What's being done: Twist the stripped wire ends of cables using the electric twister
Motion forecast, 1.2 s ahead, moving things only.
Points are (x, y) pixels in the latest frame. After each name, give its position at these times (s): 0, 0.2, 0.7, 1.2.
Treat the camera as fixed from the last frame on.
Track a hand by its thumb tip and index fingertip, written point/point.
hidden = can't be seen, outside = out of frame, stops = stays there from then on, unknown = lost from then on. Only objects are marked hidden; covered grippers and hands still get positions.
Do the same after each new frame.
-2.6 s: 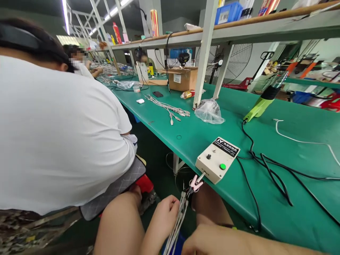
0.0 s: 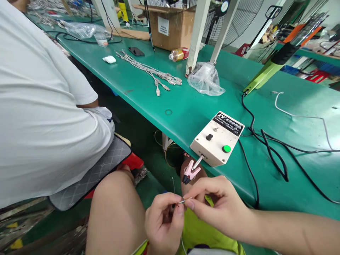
grey cable with stripped wire ends: (178, 205) (178, 203) (173, 195) (175, 192)
left hand: (179, 199)/(180, 202) (175, 199)/(176, 200) (170, 193)/(170, 195) (174, 192)/(174, 193)
right hand: (184, 203)/(184, 206) (184, 202)/(186, 204) (192, 167)/(189, 195) (196, 163)/(186, 166)

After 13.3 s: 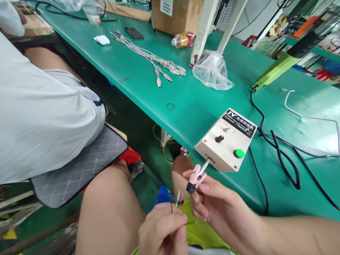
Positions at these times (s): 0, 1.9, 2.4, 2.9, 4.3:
grey cable with stripped wire ends: (176, 211) (175, 213) (175, 213) (173, 218) (177, 197)
right hand: (196, 184)/(187, 181) (187, 213)/(190, 215) (187, 215)/(190, 217) (189, 208)/(186, 212) (200, 227)/(185, 203)

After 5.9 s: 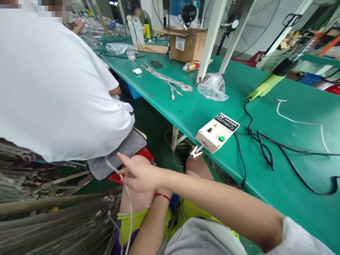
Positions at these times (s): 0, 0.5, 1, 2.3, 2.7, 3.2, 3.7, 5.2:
grey cable with stripped wire ends: hidden hidden hidden (184, 174) (183, 171) (182, 165) (182, 165) (187, 174)

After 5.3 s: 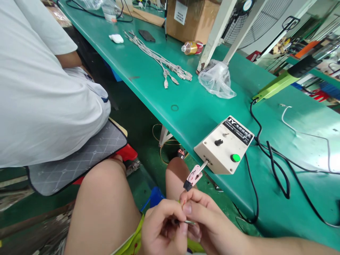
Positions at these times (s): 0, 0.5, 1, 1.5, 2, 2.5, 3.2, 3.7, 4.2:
grey cable with stripped wire ends: (181, 220) (174, 205) (175, 199) (176, 196) (178, 197) (179, 214) (179, 217) (174, 202) (174, 198)
left hand: (183, 215)/(184, 221) (171, 204)/(172, 209) (171, 200)/(176, 202) (173, 195)/(178, 198) (174, 198)/(179, 200) (175, 211)/(183, 213) (175, 214)/(179, 227) (171, 200)/(176, 205) (169, 197)/(175, 200)
right hand: (183, 206)/(184, 209) (201, 174)/(186, 171) (207, 165)/(183, 166) (203, 167)/(186, 168) (200, 188)/(186, 187) (183, 204)/(183, 208) (182, 201)/(177, 202) (200, 171)/(182, 168) (200, 168)/(185, 167)

